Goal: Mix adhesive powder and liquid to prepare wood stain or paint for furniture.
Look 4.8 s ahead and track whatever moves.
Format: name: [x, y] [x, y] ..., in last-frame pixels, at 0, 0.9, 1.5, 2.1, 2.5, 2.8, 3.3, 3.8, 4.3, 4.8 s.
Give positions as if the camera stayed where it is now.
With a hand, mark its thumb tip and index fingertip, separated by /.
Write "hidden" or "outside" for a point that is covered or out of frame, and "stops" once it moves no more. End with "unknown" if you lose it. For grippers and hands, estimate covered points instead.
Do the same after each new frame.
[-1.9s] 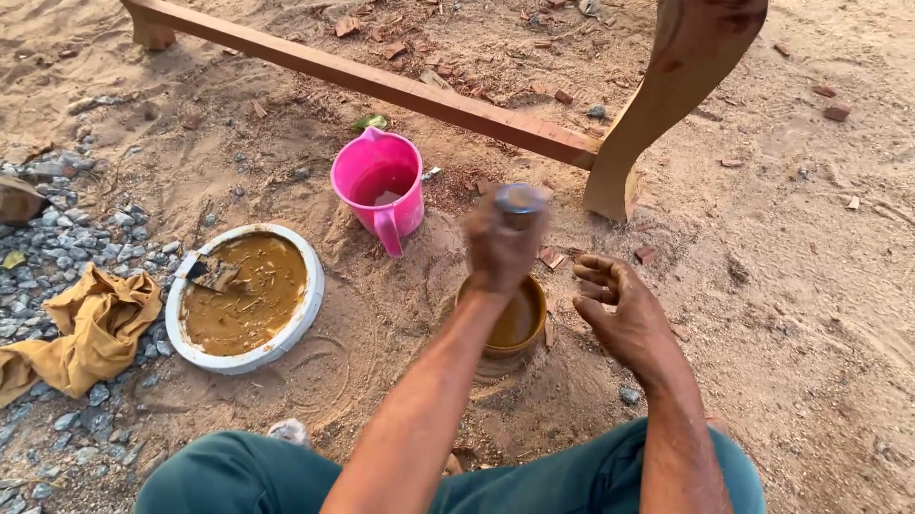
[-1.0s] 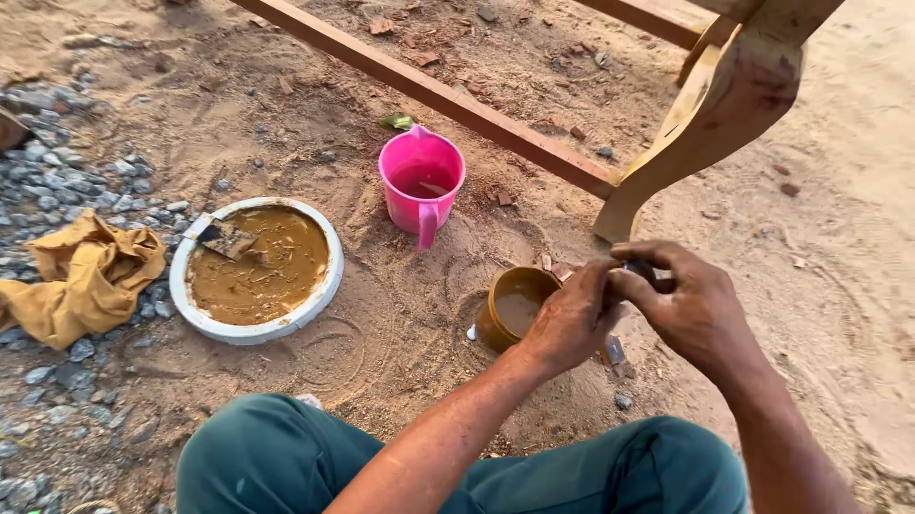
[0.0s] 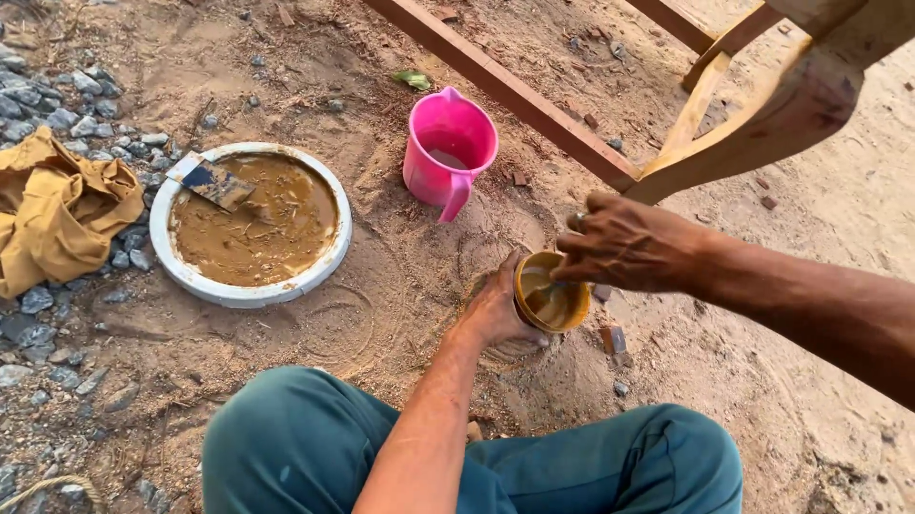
wooden-handled chisel with blue rings: [563, 271] [614, 307] [619, 295] [557, 237] [583, 282] [551, 248] [620, 292] [545, 243] [610, 299] [578, 255]
right hand: [598, 259]/[557, 269] [607, 301]/[643, 316] [618, 298]/[617, 291] [565, 229]/[583, 228] [604, 273]/[570, 277] [583, 236]/[544, 250] [629, 291]/[639, 288] [568, 240]/[540, 250] [606, 288]/[644, 294] [590, 269]/[583, 255]

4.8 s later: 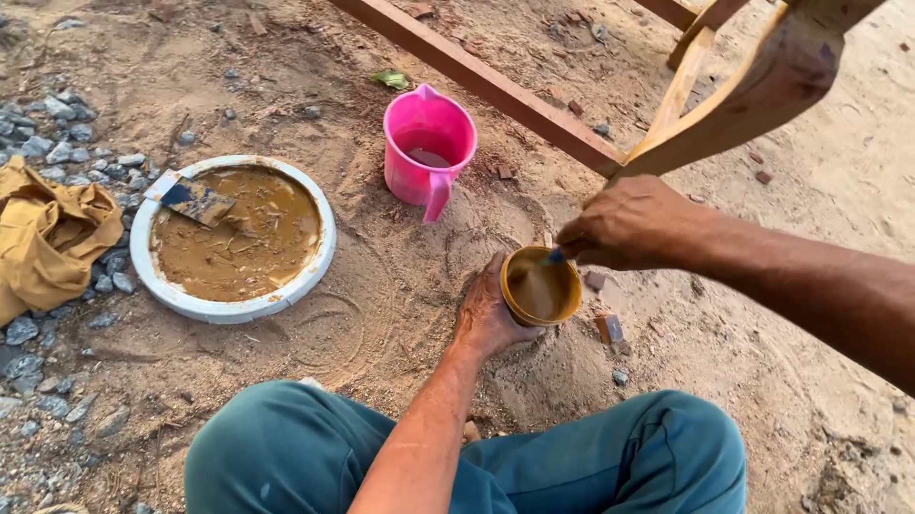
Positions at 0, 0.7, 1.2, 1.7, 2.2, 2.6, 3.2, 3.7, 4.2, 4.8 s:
wooden-handled chisel with blue rings: [562, 254] [585, 281] [624, 274] [606, 269] [591, 237] [568, 244] [607, 256] [595, 234] [566, 236] [594, 282]
left hand: [540, 337]/[498, 249] [542, 339]/[502, 249] [502, 335]/[503, 233] [514, 328]/[510, 222] [511, 325]/[514, 222] [512, 331]/[520, 223] [516, 335]/[516, 224] stops
right hand: [574, 267]/[567, 253] [591, 282]/[599, 252] [612, 232]/[620, 243] [595, 233]/[601, 234] [583, 207]/[587, 221] [569, 221]/[572, 226] [584, 226]/[594, 243] [586, 204]/[592, 220] [562, 211]/[565, 223] [579, 243]/[588, 247]

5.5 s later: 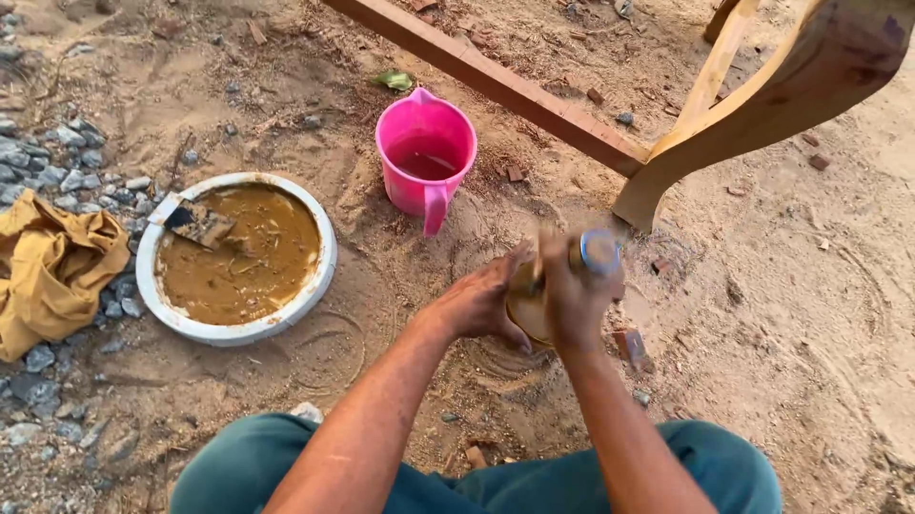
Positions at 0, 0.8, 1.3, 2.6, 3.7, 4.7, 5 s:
wooden-handled chisel with blue rings: [566, 268] [566, 253] [559, 266] [575, 261] [591, 312] [617, 292] [571, 291]
right hand: [569, 236]/[576, 260] [563, 230]/[573, 241] [557, 234]/[567, 245] [570, 235]/[579, 243] [567, 275]/[575, 282] [600, 257]/[605, 269] [557, 264]/[567, 277]

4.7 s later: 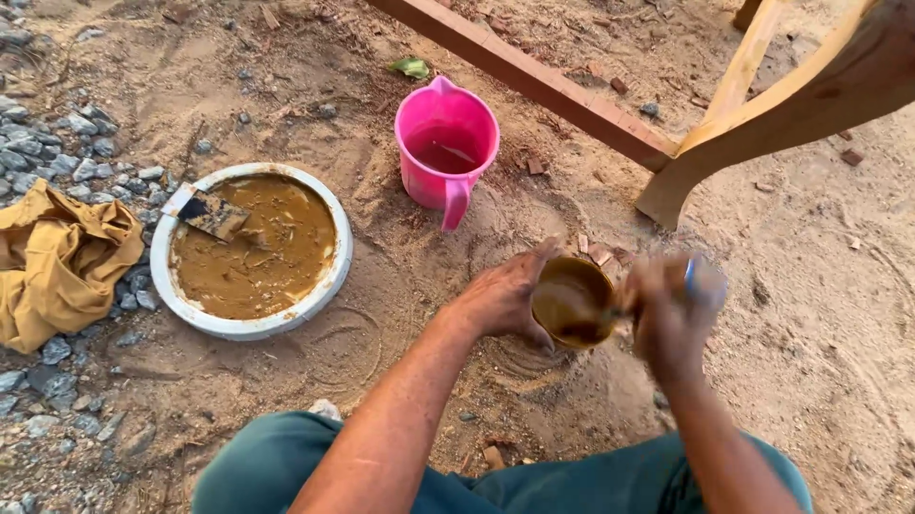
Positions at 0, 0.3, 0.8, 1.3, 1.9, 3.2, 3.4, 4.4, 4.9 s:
wooden-handled chisel with blue rings: [646, 301] [597, 298] [616, 313] [622, 322] [656, 279] [634, 303] [632, 241] [631, 286] [597, 272]
right hand: [630, 264]/[634, 276] [582, 269]/[593, 283] [595, 281]/[604, 287] [599, 295]/[608, 297] [639, 242]/[641, 254] [622, 254]/[633, 277] [624, 201]/[628, 216] [624, 253]/[633, 258] [585, 233]/[598, 246]

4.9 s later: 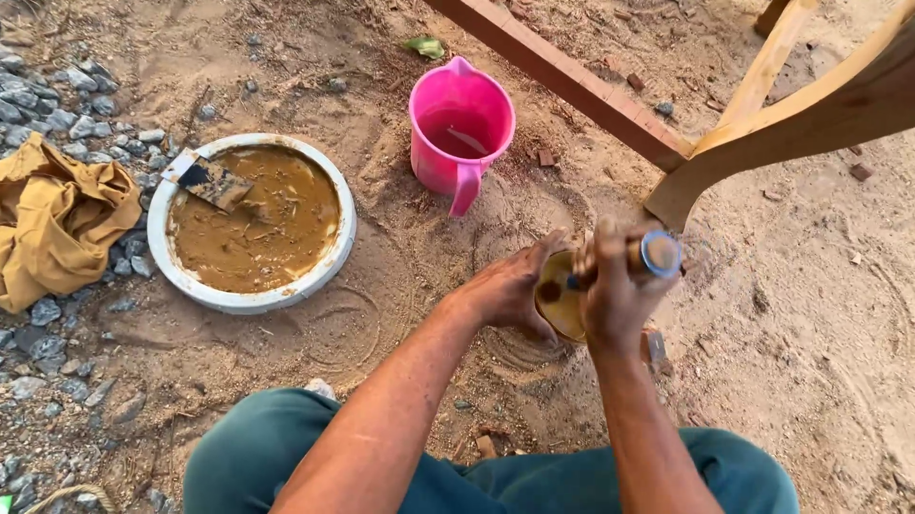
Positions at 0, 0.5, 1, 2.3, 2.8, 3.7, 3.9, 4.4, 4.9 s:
wooden-handled chisel with blue rings: [612, 270] [607, 287] [606, 278] [651, 251] [644, 252] [650, 261] [590, 275] [594, 277] [593, 269]
small brown-stained mixing cup: [563, 297] [563, 294] [562, 293] [583, 290] [586, 293] [532, 309] stops
left hand: [548, 349]/[556, 226] [548, 348]/[554, 226] [548, 350]/[551, 225] [549, 343]/[555, 227] [548, 348]/[557, 229] [545, 219]/[513, 193] [545, 212]/[516, 192] [538, 190]/[505, 177] [538, 281]/[532, 204]
right hand: [603, 231]/[615, 245] [600, 249]/[611, 258] [597, 243]/[606, 256] [645, 217]/[653, 233] [631, 219]/[639, 230] [637, 225]/[652, 236] [579, 238]/[592, 251] [584, 241]/[596, 256] [586, 238]/[597, 249]

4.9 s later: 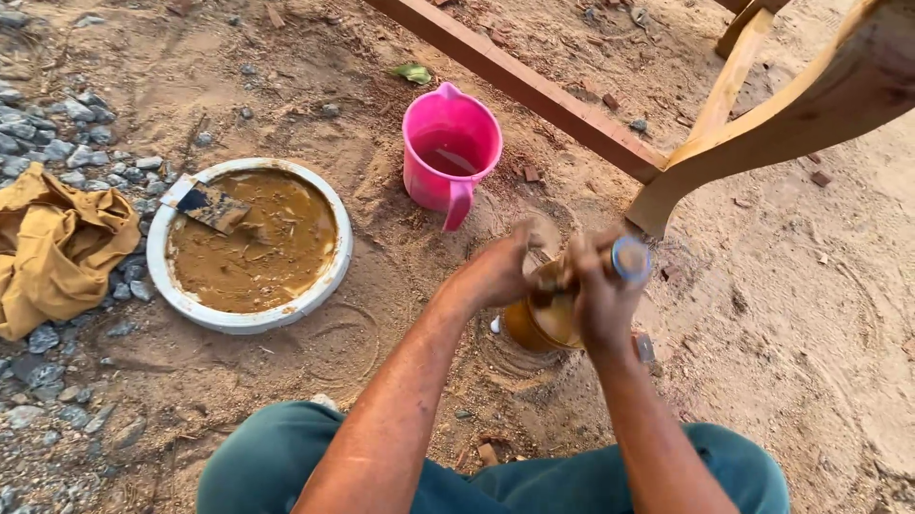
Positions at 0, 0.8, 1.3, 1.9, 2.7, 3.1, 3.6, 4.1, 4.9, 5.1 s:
wooden-handled chisel with blue rings: [589, 274] [642, 267] [637, 258] [592, 263] [641, 272] [651, 305] [646, 296] [644, 291] [606, 292] [640, 270]
small brown-stained mixing cup: [545, 314] [566, 298] [572, 299] [565, 302] [569, 299] [569, 296] [572, 297] [571, 294] [562, 294] [569, 294]
left hand: [536, 288]/[526, 216] [534, 350]/[545, 237] stops
right hand: [581, 246]/[591, 256] [632, 236]/[641, 244] [623, 226]/[636, 241] [584, 237]/[590, 244] [628, 237]/[637, 248] [636, 270]/[651, 279] [630, 269]/[643, 272] [627, 264]/[637, 274] [593, 262]/[605, 271] [627, 241]/[633, 251]

